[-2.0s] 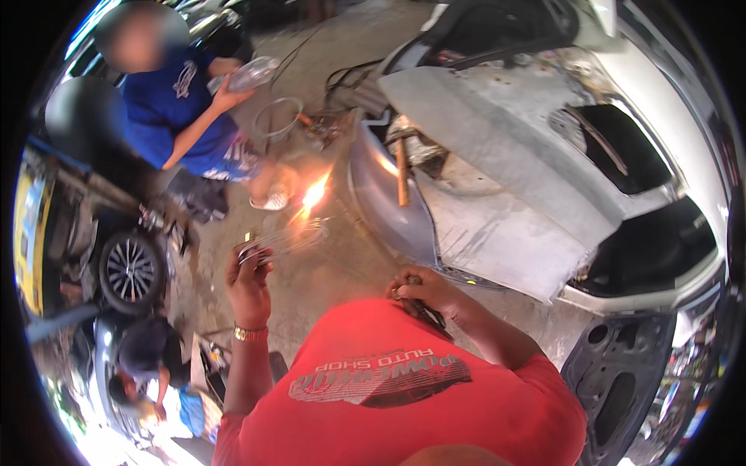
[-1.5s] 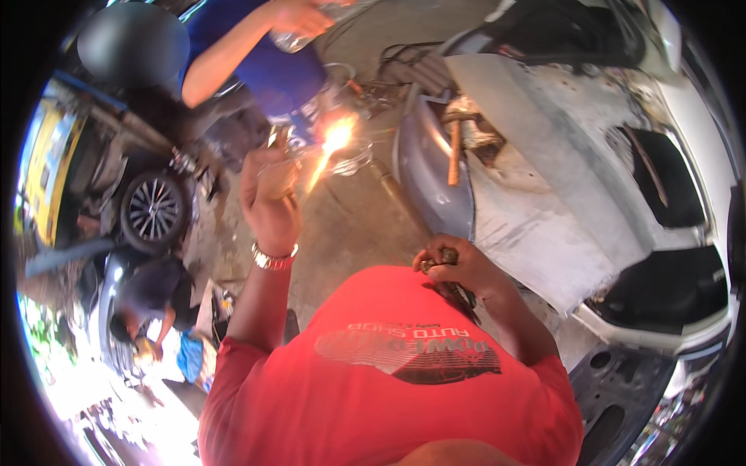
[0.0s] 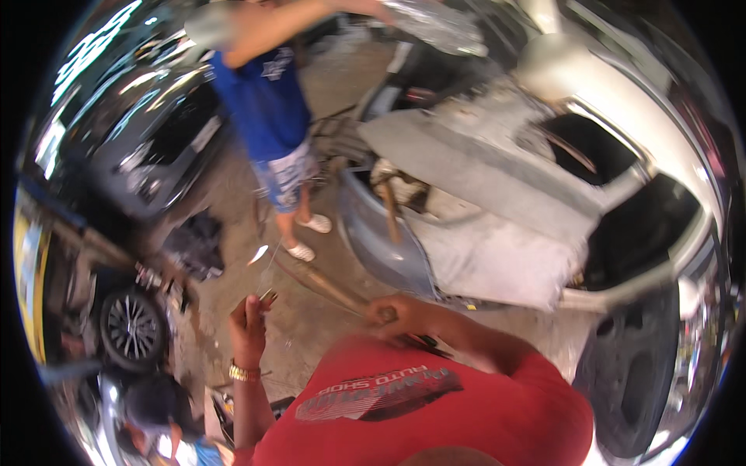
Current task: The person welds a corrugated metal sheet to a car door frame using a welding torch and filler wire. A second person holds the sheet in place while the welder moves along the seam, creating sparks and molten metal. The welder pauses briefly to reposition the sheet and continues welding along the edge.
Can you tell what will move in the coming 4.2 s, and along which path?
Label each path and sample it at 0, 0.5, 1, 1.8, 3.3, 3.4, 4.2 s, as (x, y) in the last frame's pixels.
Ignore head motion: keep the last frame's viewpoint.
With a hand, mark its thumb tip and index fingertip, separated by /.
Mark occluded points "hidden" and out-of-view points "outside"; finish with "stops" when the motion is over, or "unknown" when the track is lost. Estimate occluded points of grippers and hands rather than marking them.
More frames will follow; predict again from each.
brass welding torch: (336, 292) (327, 283) (319, 289) (332, 291) (311, 298) (314, 301) (418, 290)
coil of filler wire: (278, 336) (265, 357) (290, 368) (317, 387) hidden hidden (228, 275)
small gold lighter: (267, 299) (253, 325) (279, 337) (287, 373) hidden hidden hidden
left hand: (254, 295)/(272, 309) (228, 317)/(251, 335) (257, 328)/(277, 337) (276, 375)/(285, 370) (241, 436)/(228, 424) (238, 439)/(226, 427) (211, 287)/(228, 293)
right hand: (381, 339)/(383, 325) (377, 321)/(377, 305) (382, 320)/(378, 304) (381, 303)/(376, 291) (350, 325)/(352, 314) (352, 330)/(352, 320) (467, 362)/(475, 346)

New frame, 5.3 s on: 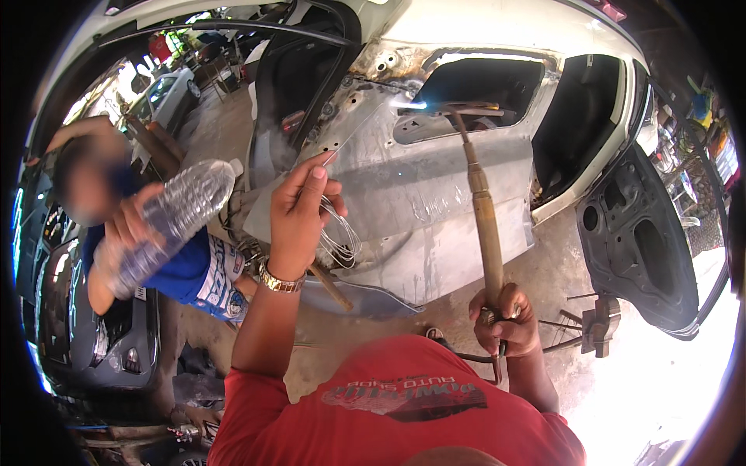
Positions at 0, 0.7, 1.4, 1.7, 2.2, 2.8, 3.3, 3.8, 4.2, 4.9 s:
brass welding torch: (486, 227) (476, 193) (469, 188) (464, 186) stops
coil of filler wire: (336, 227) (346, 183) (366, 207) (368, 210) stops
left hand: (320, 171)/(331, 157) (334, 161)/(343, 158) (345, 155)/(357, 150) (338, 163)/(353, 155) (342, 162)/(356, 155) stops
right hand: (496, 327)/(510, 313) (507, 286)/(513, 270) (490, 285)/(503, 272) (486, 283)/(499, 269) stops

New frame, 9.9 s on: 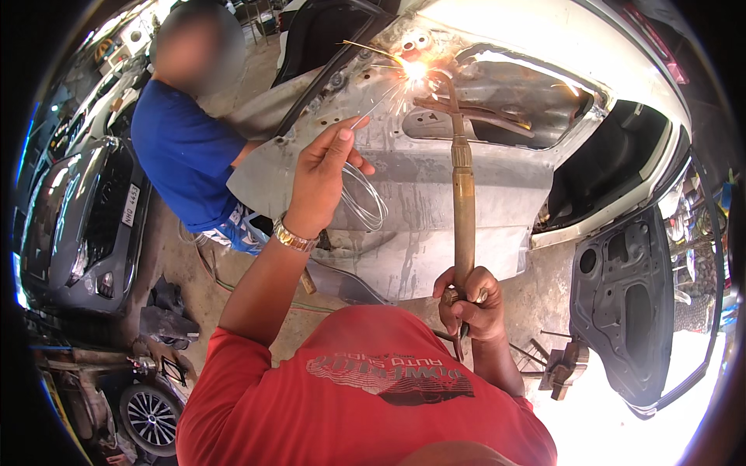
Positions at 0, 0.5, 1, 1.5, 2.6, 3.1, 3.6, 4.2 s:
brass welding torch: (464, 199) (466, 198) (463, 200) (461, 199) (464, 198) (465, 197) (463, 198) (488, 206)
right hand: (453, 306)/(472, 297) (462, 302)/(474, 296) (463, 301)/(471, 298) (462, 300)/(471, 297) (464, 300)/(472, 298) (465, 299)/(472, 297) (464, 300)/(473, 297) (480, 316)/(486, 313)

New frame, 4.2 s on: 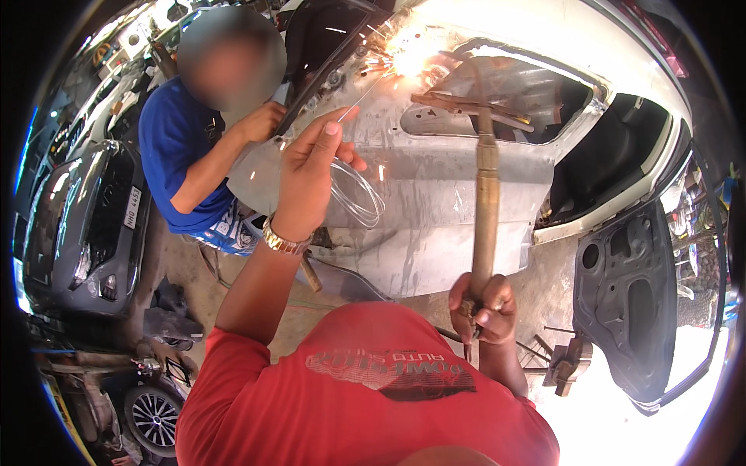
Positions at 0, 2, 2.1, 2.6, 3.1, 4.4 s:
brass welding torch: (487, 203) (466, 205) (466, 205) (461, 203) (459, 207) (377, 275)
coil of filler wire: (354, 190) (358, 199) (357, 199) (360, 201) (360, 207) (406, 247)
left hand: (336, 124)/(356, 114) (371, 137)/(372, 151) (371, 137)/(372, 151) (376, 138)/(377, 152) (378, 141)/(379, 156) (413, 290)/(394, 230)
right hand: (481, 313)/(487, 310) (464, 305)/(476, 295) (464, 305)/(475, 294) (456, 303)/(471, 294) (447, 306)/(466, 299) (480, 337)/(480, 326)

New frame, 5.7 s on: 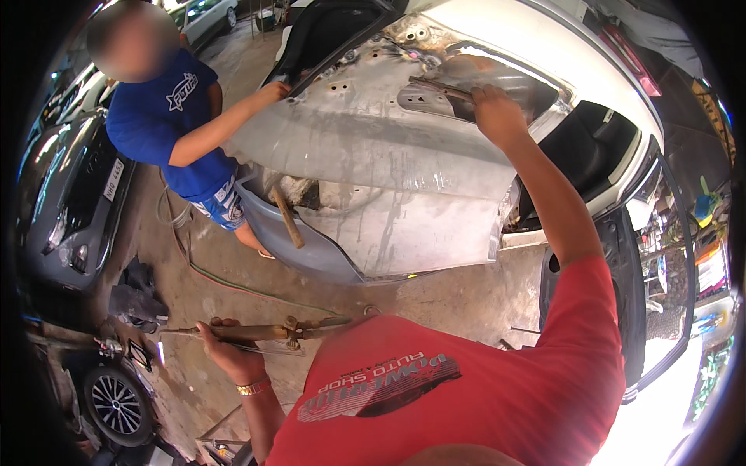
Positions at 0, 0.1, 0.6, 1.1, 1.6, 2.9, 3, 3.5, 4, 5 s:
brass welding torch: (256, 333) (254, 332) (246, 340) (240, 336) (238, 333) (248, 319) (249, 316) (250, 315) (246, 319) (262, 308)
coil of filler wire: (262, 348) (263, 348) (260, 354) (256, 354) (253, 349) (253, 337) (254, 334) (255, 333) (254, 338) hidden
left hand: (197, 324)/(213, 322) (198, 322)/(215, 322) (193, 333)/(209, 332) (192, 328)/(207, 328) (188, 326)/(204, 327) (195, 306)/(211, 309) (195, 304)/(213, 306) (197, 304)/(213, 307) (195, 310)/(210, 313) (224, 286)/(240, 289)
right hand: (479, 107)/(477, 95) (479, 104)/(478, 97) (482, 103)/(479, 99) (484, 114)/(481, 106) (478, 130)/(463, 103) (478, 137)/(469, 117) (478, 135)/(467, 114) (480, 128)/(473, 115) (470, 115)/(472, 104) (484, 149)/(498, 125)

